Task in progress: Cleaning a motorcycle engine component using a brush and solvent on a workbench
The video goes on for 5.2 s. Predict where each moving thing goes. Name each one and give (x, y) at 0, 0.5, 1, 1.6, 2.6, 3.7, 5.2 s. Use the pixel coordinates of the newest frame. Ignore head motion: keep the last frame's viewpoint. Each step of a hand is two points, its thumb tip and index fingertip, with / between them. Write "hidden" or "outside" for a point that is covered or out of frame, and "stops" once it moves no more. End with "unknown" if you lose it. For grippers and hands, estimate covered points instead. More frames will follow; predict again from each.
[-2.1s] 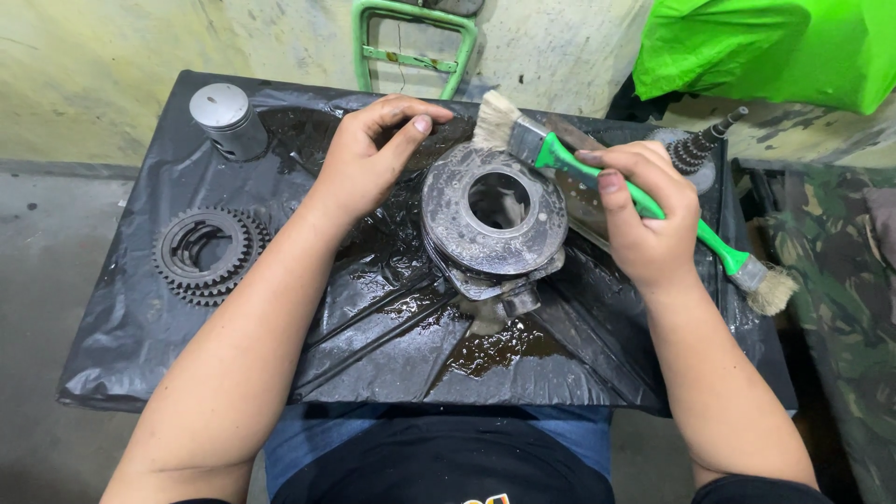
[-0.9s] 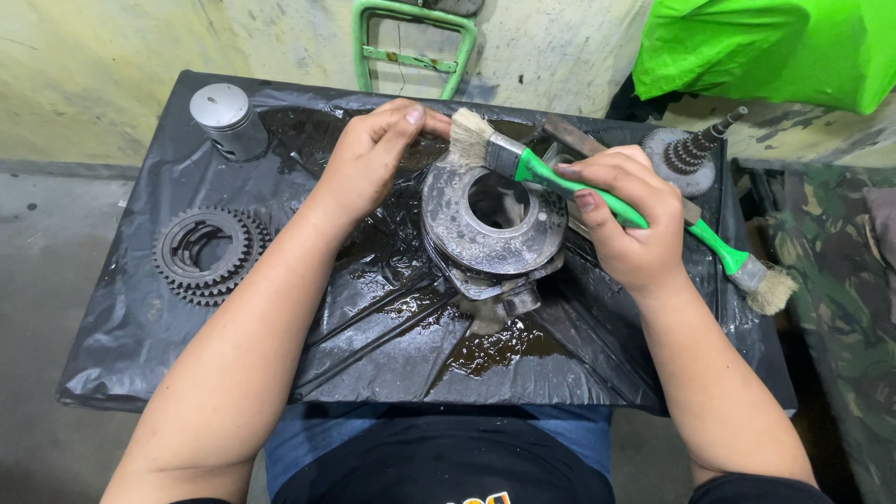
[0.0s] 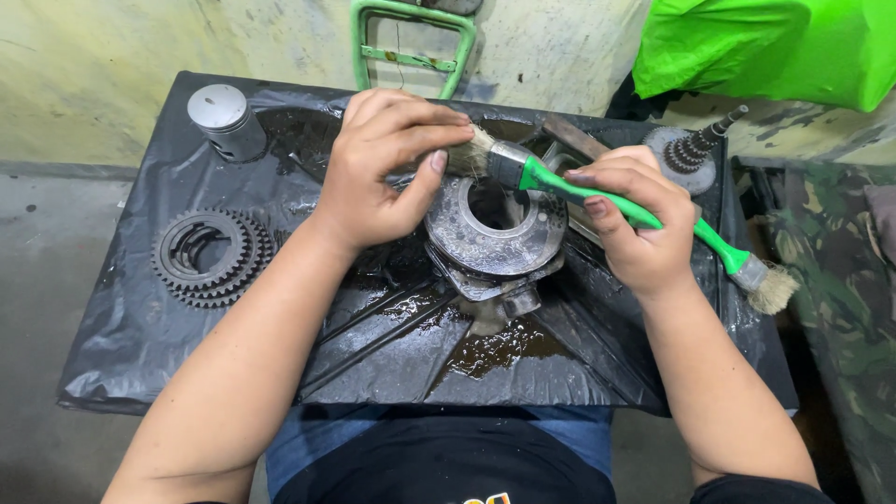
green-handled paintbrush: (552, 179) (551, 182) (558, 184) (562, 195) (603, 161) (602, 163) (632, 170)
left hand: (443, 152)/(470, 138) (450, 161)/(470, 146) (450, 165)/(471, 152) (455, 169)/(481, 157) (447, 161)/(473, 161) (454, 173)/(481, 162) (485, 251)/(491, 229)
right hand: (590, 201)/(572, 181) (589, 205)/(574, 187) (587, 217)/(583, 179) (590, 230)/(585, 194) (636, 188)/(634, 166) (633, 185)/(629, 164) (682, 179)/(662, 166)

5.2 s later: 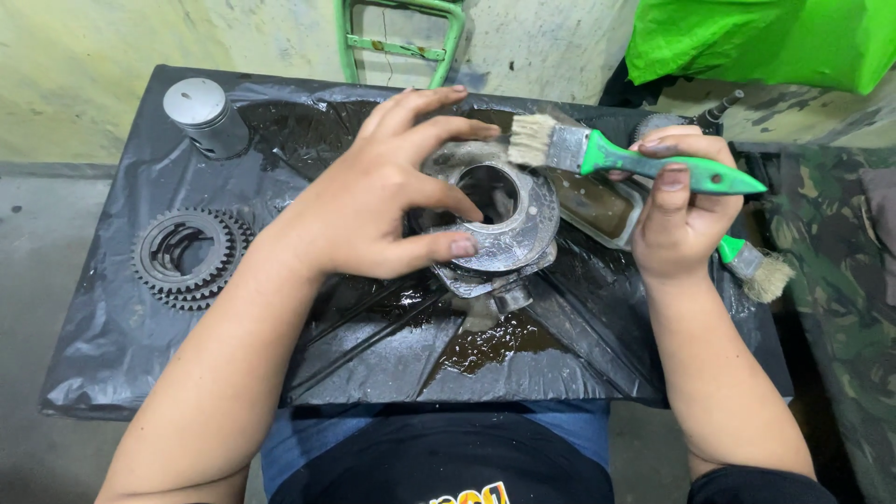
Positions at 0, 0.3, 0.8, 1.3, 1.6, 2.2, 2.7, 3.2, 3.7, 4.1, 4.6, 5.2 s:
green-handled paintbrush: (624, 160) (647, 170) (639, 186) (656, 159) (634, 141) (626, 162) (644, 185) (627, 156) (538, 169) (536, 183) (533, 189) (539, 167)
left hand: (472, 247)/(479, 223) (459, 235)/(470, 222) (418, 165)/(442, 178) (460, 178)/(486, 148) (488, 204)/(508, 158) (428, 171)/(449, 166) (432, 180)/(438, 194) (445, 166)/(457, 147) (409, 127)/(446, 107) (438, 151)/(449, 144) (438, 167)/(445, 148) (437, 155)/(442, 128)
right hand: (676, 167)/(655, 154) (715, 164)/(678, 159) (702, 154)/(668, 168) (728, 140)/(699, 146) (695, 144)/(683, 137) (684, 154)/(663, 155) (717, 153)/(674, 168) (686, 146)/(666, 148) (563, 195)/(560, 176) (557, 208)/(552, 185) (553, 216)/(545, 189) (566, 194)/(556, 153)

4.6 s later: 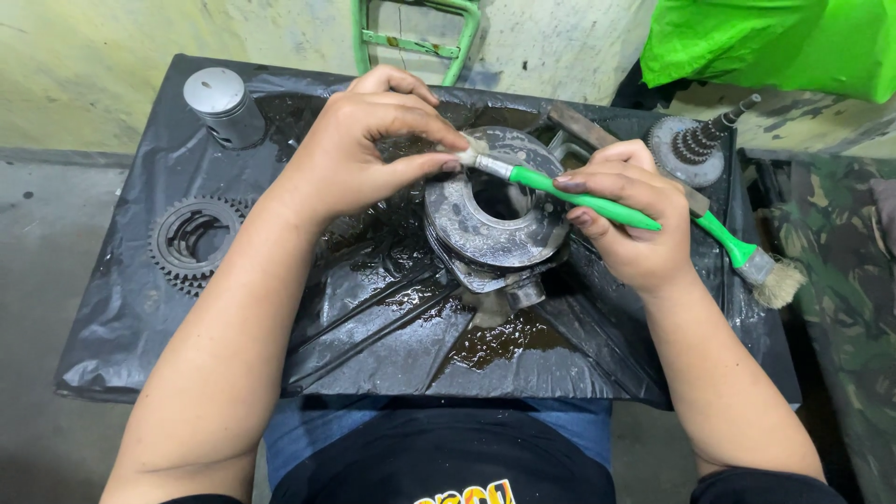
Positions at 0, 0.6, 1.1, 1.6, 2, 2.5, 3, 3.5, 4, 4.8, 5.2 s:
green-handled paintbrush: (552, 186) (558, 165) (588, 149) (539, 212) (568, 175) (559, 228) (651, 205) (655, 169) (577, 161) (564, 223) (658, 198)
left hand: (459, 162)/(466, 143) (456, 151)/(463, 124) (440, 131)/(474, 104) (411, 133)/(468, 119) (406, 130)/(463, 118) (436, 129)/(467, 119) (451, 146)/(474, 129) (455, 153)/(475, 135) (451, 143)/(472, 120) (449, 133)/(459, 149) (456, 143)/(465, 152)
right hand: (571, 214)/(563, 187) (585, 192)/(575, 152) (626, 169)/(622, 144) (599, 243)/(562, 220) (621, 202)/(594, 187) (629, 233)/(580, 232) (733, 177)/(679, 199) (740, 151)/(686, 168) (637, 184)/(600, 167) (655, 236)/(587, 222) (710, 162)/(682, 186)

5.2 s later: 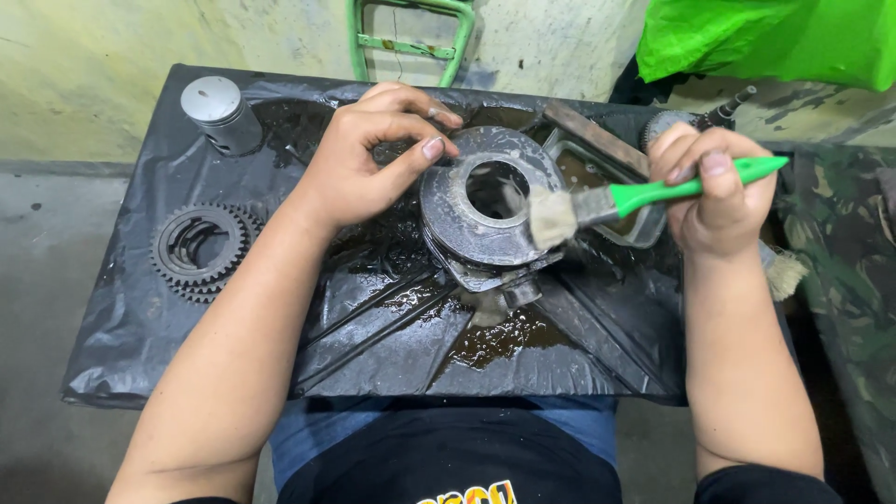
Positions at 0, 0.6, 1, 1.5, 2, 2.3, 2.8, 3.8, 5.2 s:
green-handled paintbrush: (651, 193) (564, 160) (532, 197) (588, 223) (643, 171) (576, 161) (534, 220) (584, 162) (638, 170)
left hand: (445, 144)/(455, 153) (440, 134)/(459, 122) (431, 130)/(456, 150) (438, 138)/(457, 151) (443, 142)/(462, 154) (438, 134)/(464, 108) (424, 126)/(456, 146) (432, 126)/(457, 134) (442, 133)/(462, 129)
right hand: (701, 155)/(675, 181) (598, 179)/(585, 167) (569, 224)/(545, 201) (641, 202)/(608, 222) (703, 142)/(663, 165) (614, 165)/(592, 172) (577, 232)/(546, 225) (618, 160)/(600, 169) (681, 153)/(661, 166)

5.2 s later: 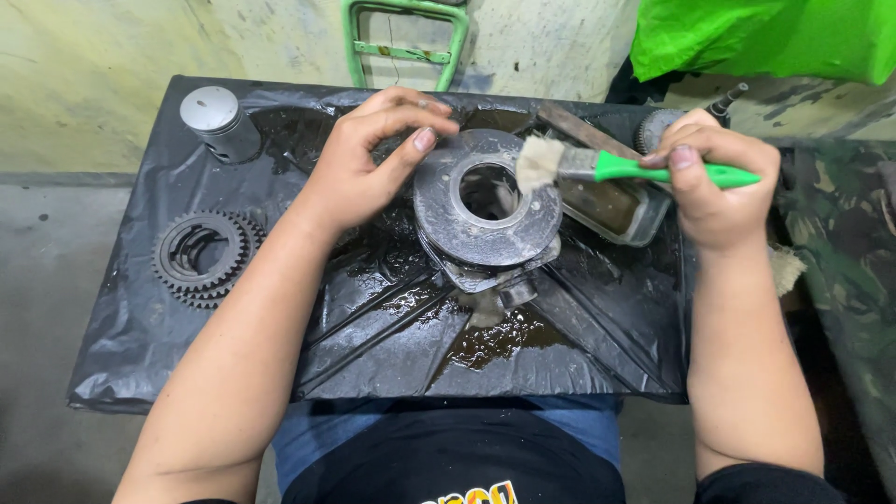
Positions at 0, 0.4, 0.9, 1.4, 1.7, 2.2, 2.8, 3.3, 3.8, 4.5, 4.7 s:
green-handled paintbrush: (630, 168) (546, 162) (538, 234) (643, 181) (579, 158) (510, 204) (638, 192) (533, 173) (583, 233) (536, 171) (510, 224)
left hand: (433, 135)/(454, 131) (424, 124)/(456, 120) (442, 144)/(461, 138) (446, 150)/(461, 139) (434, 136)/(460, 116) (427, 135)/(460, 118) (440, 146)/(463, 138) (427, 129)/(457, 122) (420, 126)/(457, 129) stops
right hand: (671, 150)/(653, 164) (584, 174)/(561, 168) (587, 235)/(550, 237) (701, 148)/(664, 175) (615, 159)/(593, 168) (541, 227)/(523, 211) (679, 167)/(654, 183) (552, 197)/(545, 183) (624, 222)/(599, 227) (556, 196)/(548, 182) (544, 247)/(525, 228)

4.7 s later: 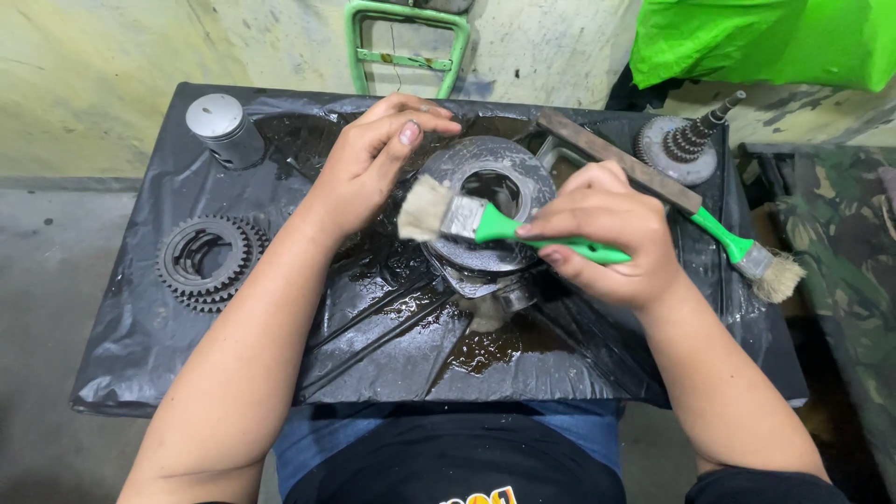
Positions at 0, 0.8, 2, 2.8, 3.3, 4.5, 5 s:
green-handled paintbrush: (510, 230) (575, 165) (627, 154) (601, 183) (652, 171) (615, 189) (615, 177)
left hand: (417, 129)/(457, 130) (427, 136)/(458, 128) (438, 148)/(463, 140) (455, 171)/(473, 135) (456, 177)/(476, 138) stops
right hand: (542, 252)/(523, 234) (599, 175)/(593, 175) (744, 122)/(665, 156) (639, 158)/(625, 172) (698, 137)/(683, 155) (666, 157)/(631, 173) (713, 148)/(637, 162)

